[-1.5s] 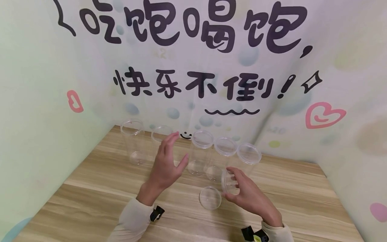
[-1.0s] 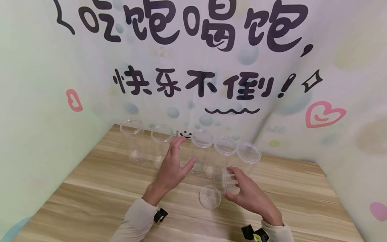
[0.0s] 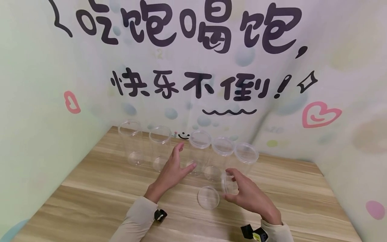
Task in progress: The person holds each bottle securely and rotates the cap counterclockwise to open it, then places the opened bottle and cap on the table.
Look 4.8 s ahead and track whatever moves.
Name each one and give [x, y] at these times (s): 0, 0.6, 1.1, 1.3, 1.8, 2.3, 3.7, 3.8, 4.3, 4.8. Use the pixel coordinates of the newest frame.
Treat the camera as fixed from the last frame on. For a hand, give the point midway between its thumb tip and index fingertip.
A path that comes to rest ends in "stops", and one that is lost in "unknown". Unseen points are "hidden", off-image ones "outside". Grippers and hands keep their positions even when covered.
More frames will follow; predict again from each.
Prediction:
clear round plastic lid: [227, 185] [227, 187] [227, 187] [227, 187] [227, 189] [226, 190] [226, 191] stops
left hand: [188, 153] [194, 152] [195, 151] [197, 151] [197, 150] stops
right hand: [222, 182] [222, 183] [222, 184] [222, 184] [222, 187] [222, 190] [222, 190] [222, 189] [222, 190] [224, 191]

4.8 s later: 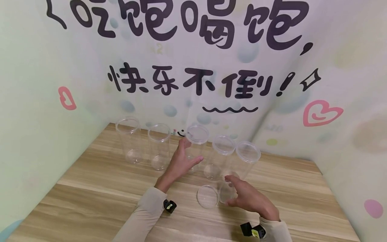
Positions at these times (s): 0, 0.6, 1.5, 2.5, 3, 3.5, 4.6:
clear round plastic lid: [227, 193] [226, 195] [222, 195] [220, 196] stops
clear plastic jar: [195, 153] [194, 152] [193, 151] [193, 152] [192, 151] [193, 152] [209, 166]
clear round plastic lid: [197, 134] [196, 133] [195, 132] [197, 133] [196, 133] [198, 133] [220, 155]
left hand: [195, 146] [195, 145] [194, 145] [192, 146] [192, 145] [192, 146] [208, 165]
right hand: [224, 190] [226, 193] [224, 195] [223, 197] [222, 196] [221, 188] [224, 159]

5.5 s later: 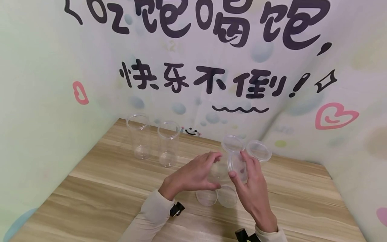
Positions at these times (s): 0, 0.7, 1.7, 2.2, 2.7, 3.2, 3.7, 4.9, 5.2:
clear plastic jar: [223, 172] [221, 174] [216, 177] [215, 178] [211, 183] [218, 175] [222, 178] [220, 175] [218, 175]
clear round plastic lid: [238, 167] [236, 169] [231, 174] [230, 177] [227, 184] [234, 173] stops
left hand: [220, 171] [220, 173] [216, 174] [216, 177] [214, 182] [220, 175] [224, 177] [220, 175] [219, 175]
right hand: [234, 159] [231, 164] [224, 170] [222, 176] [219, 185] [228, 162] [232, 162] [231, 165] [229, 167]

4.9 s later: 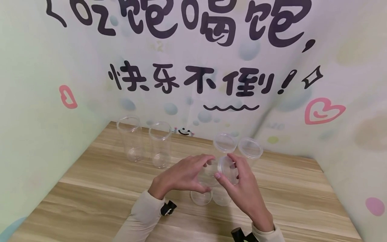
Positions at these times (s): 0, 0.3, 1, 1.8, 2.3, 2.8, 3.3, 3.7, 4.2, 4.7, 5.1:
right hand: [222, 163] [221, 165] [219, 168] [218, 170] [218, 171] [219, 172] [222, 166] [221, 166] stops

